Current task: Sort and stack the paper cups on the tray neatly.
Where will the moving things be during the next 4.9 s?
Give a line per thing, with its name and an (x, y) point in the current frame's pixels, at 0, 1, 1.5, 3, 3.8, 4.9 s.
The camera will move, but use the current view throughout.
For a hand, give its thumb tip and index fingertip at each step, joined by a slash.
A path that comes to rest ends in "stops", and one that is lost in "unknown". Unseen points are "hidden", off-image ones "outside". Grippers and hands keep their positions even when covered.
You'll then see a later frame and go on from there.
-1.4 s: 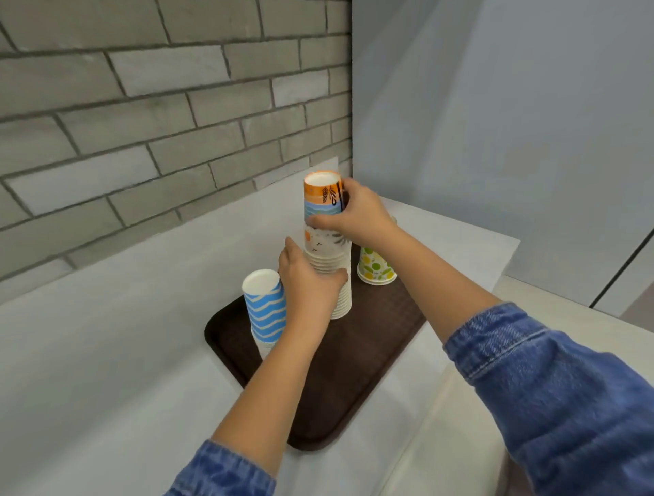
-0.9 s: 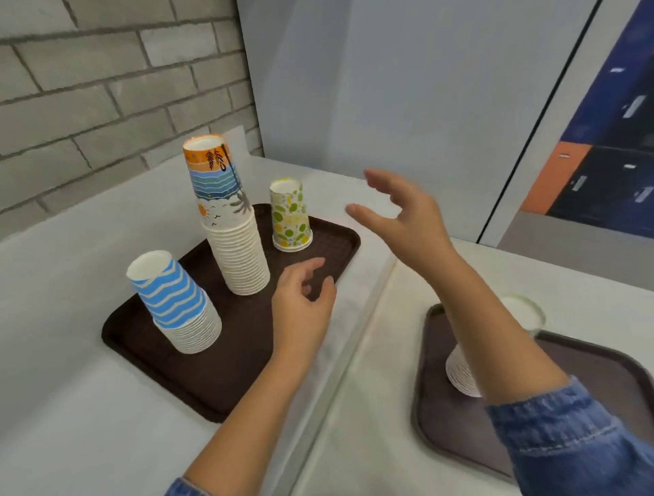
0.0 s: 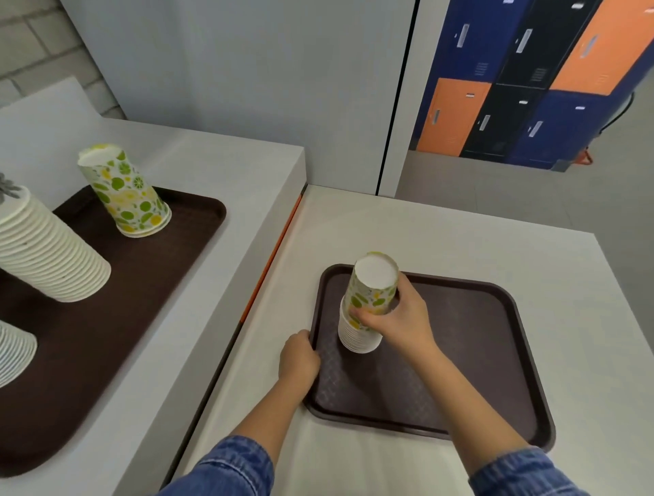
short stack of lime-patterned paper cups: (370, 290) (402, 259) (471, 243) (290, 168) (114, 51) (55, 124)
taller stack of lime-patterned paper cups: (360, 329) (365, 322) (377, 305) (27, 9) (101, 162) (100, 197)
left hand: (318, 346)/(313, 338) (377, 339)/(347, 280) (402, 322)/(378, 279) (86, 6)/outside (138, 152)/(72, 150) (155, 266)/(143, 251)
right hand: (350, 311)/(371, 271) (379, 268)/(412, 242) (457, 237)/(471, 231) (286, 154)/(300, 155) (112, 53)/(150, 42) (46, 147)/(71, 117)

